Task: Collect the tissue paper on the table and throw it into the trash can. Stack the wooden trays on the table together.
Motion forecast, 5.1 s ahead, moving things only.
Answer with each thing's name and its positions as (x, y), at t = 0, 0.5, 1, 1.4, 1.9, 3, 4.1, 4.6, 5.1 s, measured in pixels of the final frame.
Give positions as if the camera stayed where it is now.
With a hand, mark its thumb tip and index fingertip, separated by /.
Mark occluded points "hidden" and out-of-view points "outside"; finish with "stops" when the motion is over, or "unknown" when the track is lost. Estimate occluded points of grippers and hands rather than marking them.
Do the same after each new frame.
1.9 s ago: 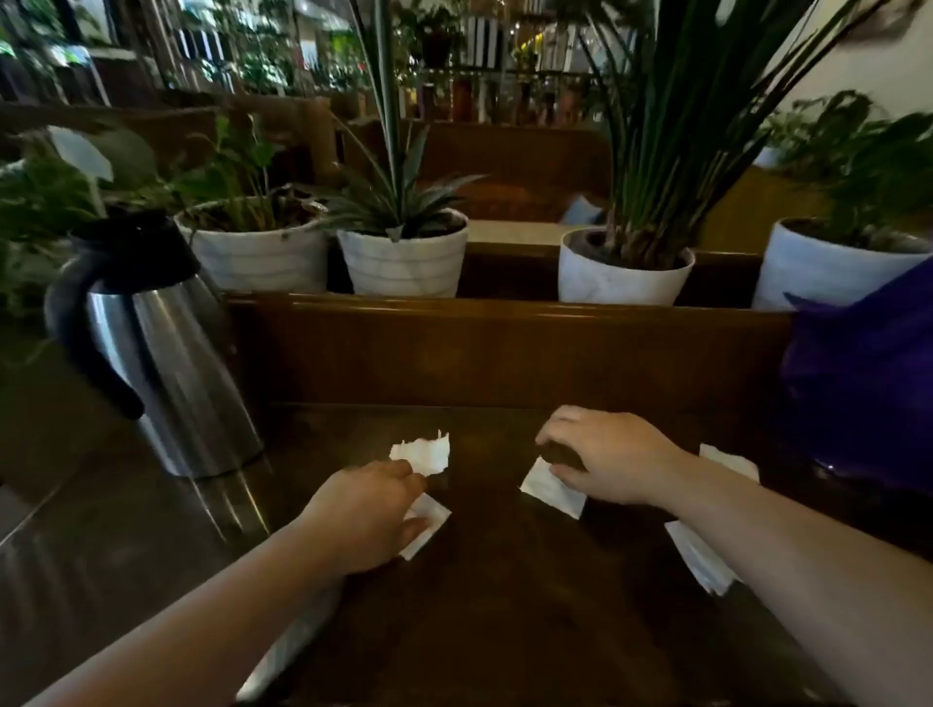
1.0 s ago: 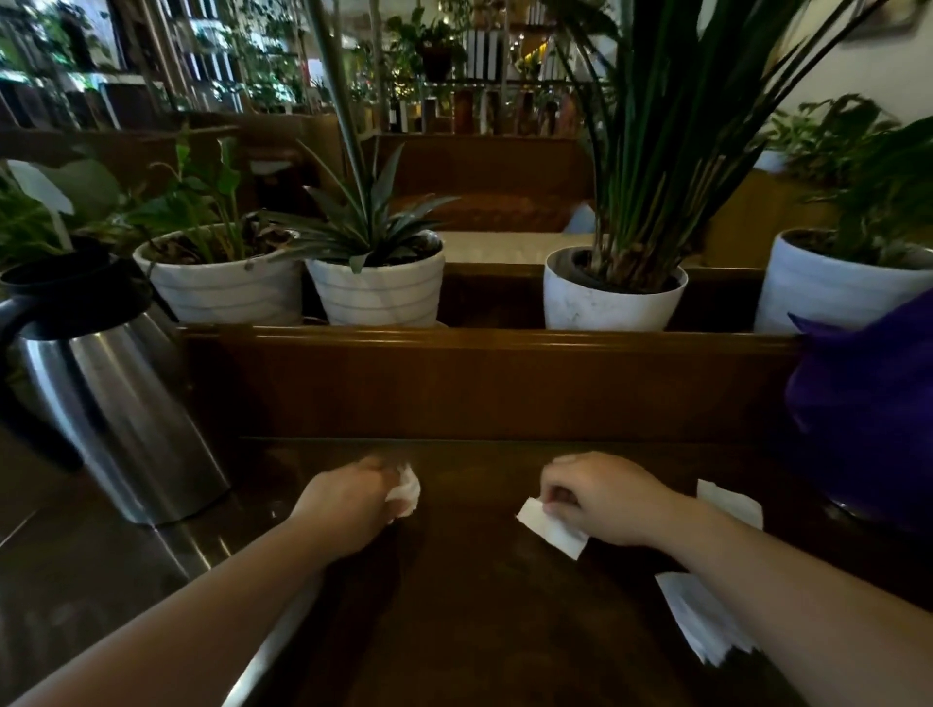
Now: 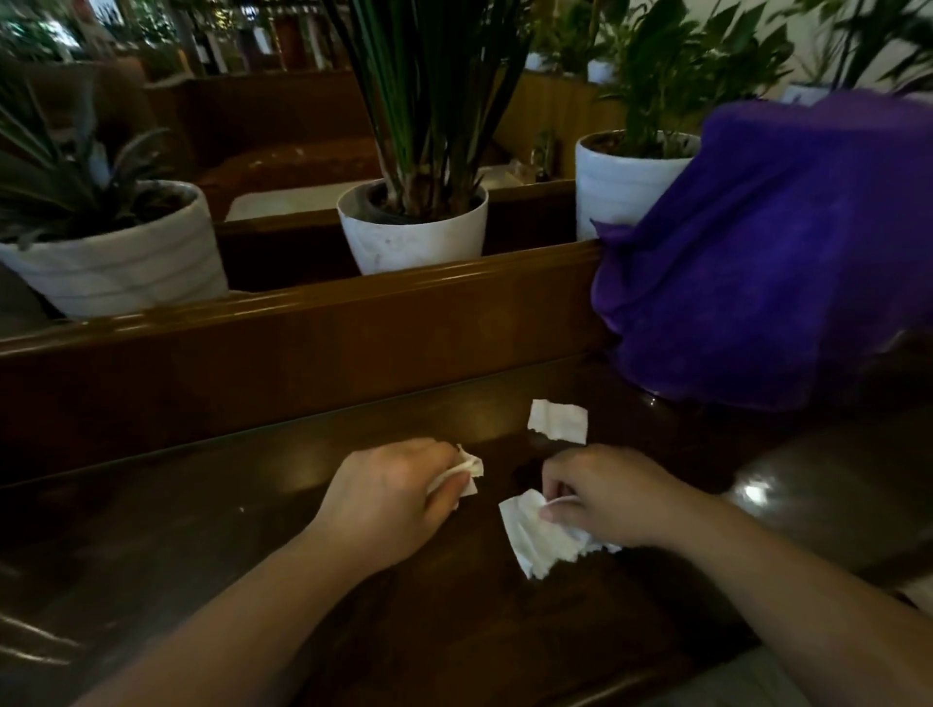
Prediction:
white tissue piece: (465, 471) (496, 449) (517, 479) (609, 614) outside outside hidden hidden hidden
large white tissue piece: (542, 535) (553, 436) (580, 469) (732, 639) outside outside hidden hidden hidden
left hand: (467, 477)/(469, 471) (499, 450)/(497, 452) (524, 484)/(523, 476) (615, 616)/(615, 621) outside outside outside unknown
right hand: (536, 512)/(546, 508) (555, 412)/(558, 405) (585, 449)/(593, 444) (774, 644)/(804, 668) outside outside outside unknown

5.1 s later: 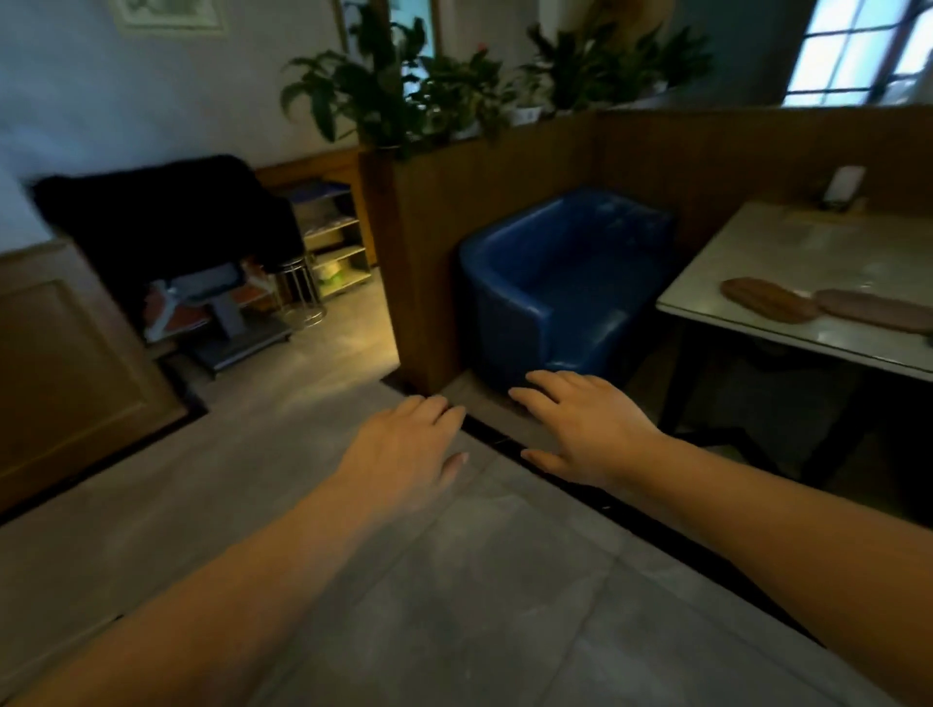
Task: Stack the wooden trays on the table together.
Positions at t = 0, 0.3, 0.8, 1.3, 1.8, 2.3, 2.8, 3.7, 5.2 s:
wooden tray with dark stripe: (768, 299) (768, 299) (768, 299) (768, 299) (768, 299) (768, 299) (774, 301) (813, 302) (876, 319)
left hand: (472, 449)/(466, 403) (666, 357)/(663, 318) (746, 279)/(749, 254) (766, 241)/(766, 228) (796, 254)/(794, 245) (765, 264)/(757, 261) (747, 270)/(735, 272) (771, 279)/(763, 282) (826, 296)/(825, 299)
right hand: (521, 454)/(512, 386) (711, 367)/(703, 310) (797, 305)/(804, 264) (814, 267)/(826, 245) (857, 281)/(868, 264) (847, 288)/(860, 289) (816, 301)/(833, 306) (875, 294)/(878, 293) outside

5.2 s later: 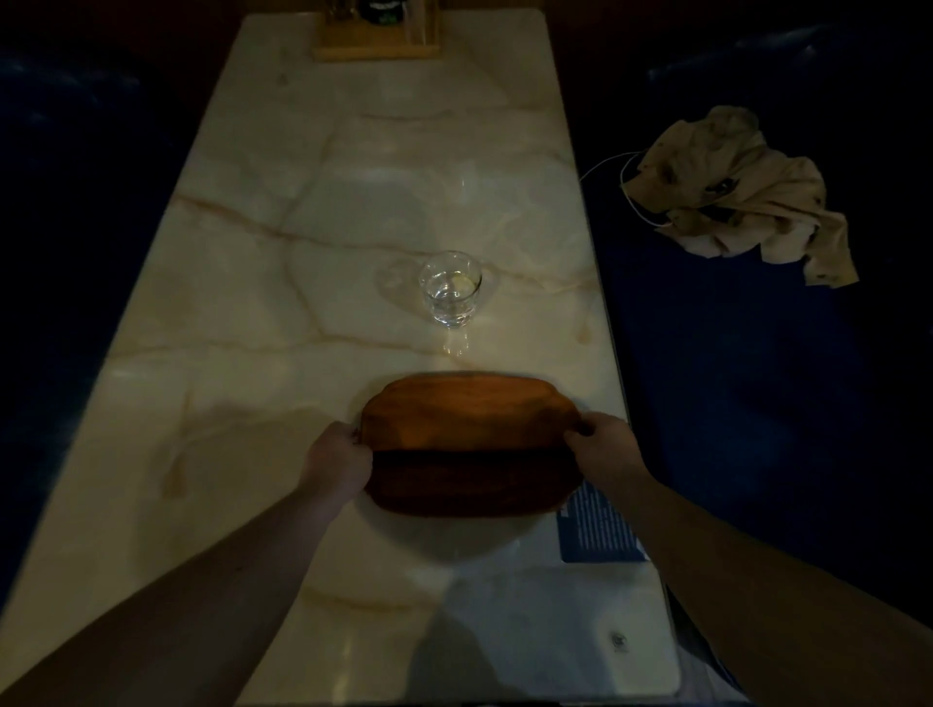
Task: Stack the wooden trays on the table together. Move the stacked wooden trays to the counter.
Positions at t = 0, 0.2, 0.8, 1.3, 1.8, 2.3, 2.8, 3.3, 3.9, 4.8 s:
wooden tray with dark stripe: (469, 445) (464, 446) (282, 521) hidden hidden hidden hidden hidden hidden hidden
left hand: (365, 446)/(370, 442) (363, 450)/(375, 448) (93, 631)/(126, 598) unknown
right hand: (572, 431)/(564, 429) (569, 435)/(556, 418) (402, 427)/(385, 450) outside unknown

